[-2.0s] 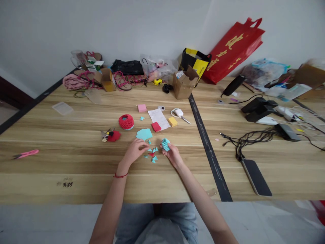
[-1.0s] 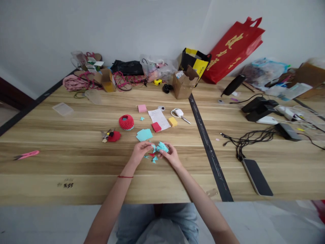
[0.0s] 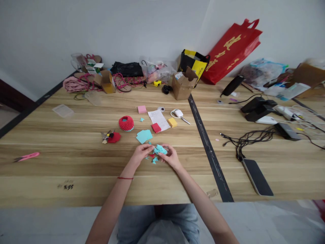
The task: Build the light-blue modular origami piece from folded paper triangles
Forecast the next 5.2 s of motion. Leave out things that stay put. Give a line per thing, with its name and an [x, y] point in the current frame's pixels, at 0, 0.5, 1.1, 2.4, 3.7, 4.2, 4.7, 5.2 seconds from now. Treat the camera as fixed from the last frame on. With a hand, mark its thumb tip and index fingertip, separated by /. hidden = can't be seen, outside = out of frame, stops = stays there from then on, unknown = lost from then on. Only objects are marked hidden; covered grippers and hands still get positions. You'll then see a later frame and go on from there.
light-blue modular origami piece: [160, 150] [159, 149] [158, 150] [164, 144] [163, 146] [161, 148] [160, 148] [159, 150]
light-blue folded paper triangle: [147, 158] [147, 158] [147, 158] hidden [152, 147] stops
left hand: [156, 147]/[155, 149] [154, 149]/[153, 149] [157, 151]/[152, 152] [152, 156]/[150, 155] [151, 149]/[153, 148] [153, 148]/[153, 147] [152, 147]/[152, 144] [152, 147]/[151, 145]
right hand: [158, 154]/[161, 147] [159, 155]/[159, 146] [159, 156]/[159, 148] [165, 148]/[163, 146] [163, 149]/[161, 147] [162, 151]/[160, 147] [159, 153]/[159, 145] [157, 155]/[159, 149]

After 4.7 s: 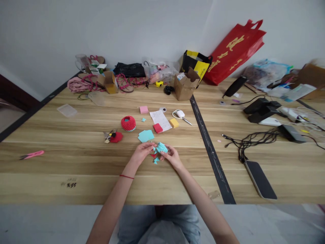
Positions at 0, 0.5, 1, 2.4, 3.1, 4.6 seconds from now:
left hand: [153, 147]/[153, 144] [154, 147]/[152, 145] [154, 147]/[153, 145] [158, 151]/[154, 148] [150, 143]/[153, 141] [156, 154]/[165, 146]
right hand: [161, 153]/[161, 146] [159, 155]/[160, 149] [159, 155]/[160, 150] [159, 155]/[160, 148] [166, 149]/[162, 145] [165, 150]/[169, 142]

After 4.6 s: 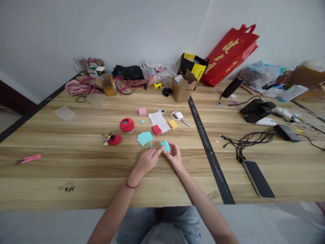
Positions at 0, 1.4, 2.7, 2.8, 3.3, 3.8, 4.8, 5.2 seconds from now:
left hand: [155, 156]/[164, 147] [157, 156]/[166, 150] [157, 156]/[165, 148] [156, 156]/[165, 148] [155, 155]/[164, 147] [147, 147]/[151, 143] [150, 147]/[152, 146] [152, 147]/[154, 142]
right hand: [164, 151]/[168, 144] [167, 150]/[168, 145] [164, 152]/[167, 145] [163, 153]/[166, 145] [163, 152]/[164, 146] [169, 147]/[169, 143] stops

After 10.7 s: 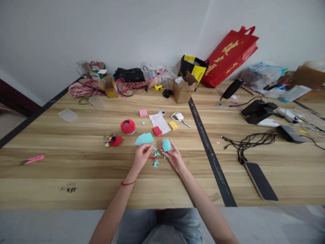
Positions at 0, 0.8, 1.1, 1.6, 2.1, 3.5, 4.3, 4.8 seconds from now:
left hand: [153, 147]/[153, 149] [153, 147]/[152, 149] [153, 147]/[153, 149] [153, 147]/[152, 149] [153, 148]/[153, 149] [154, 148]/[154, 150] [156, 153]/[161, 150] [155, 154]/[163, 148]

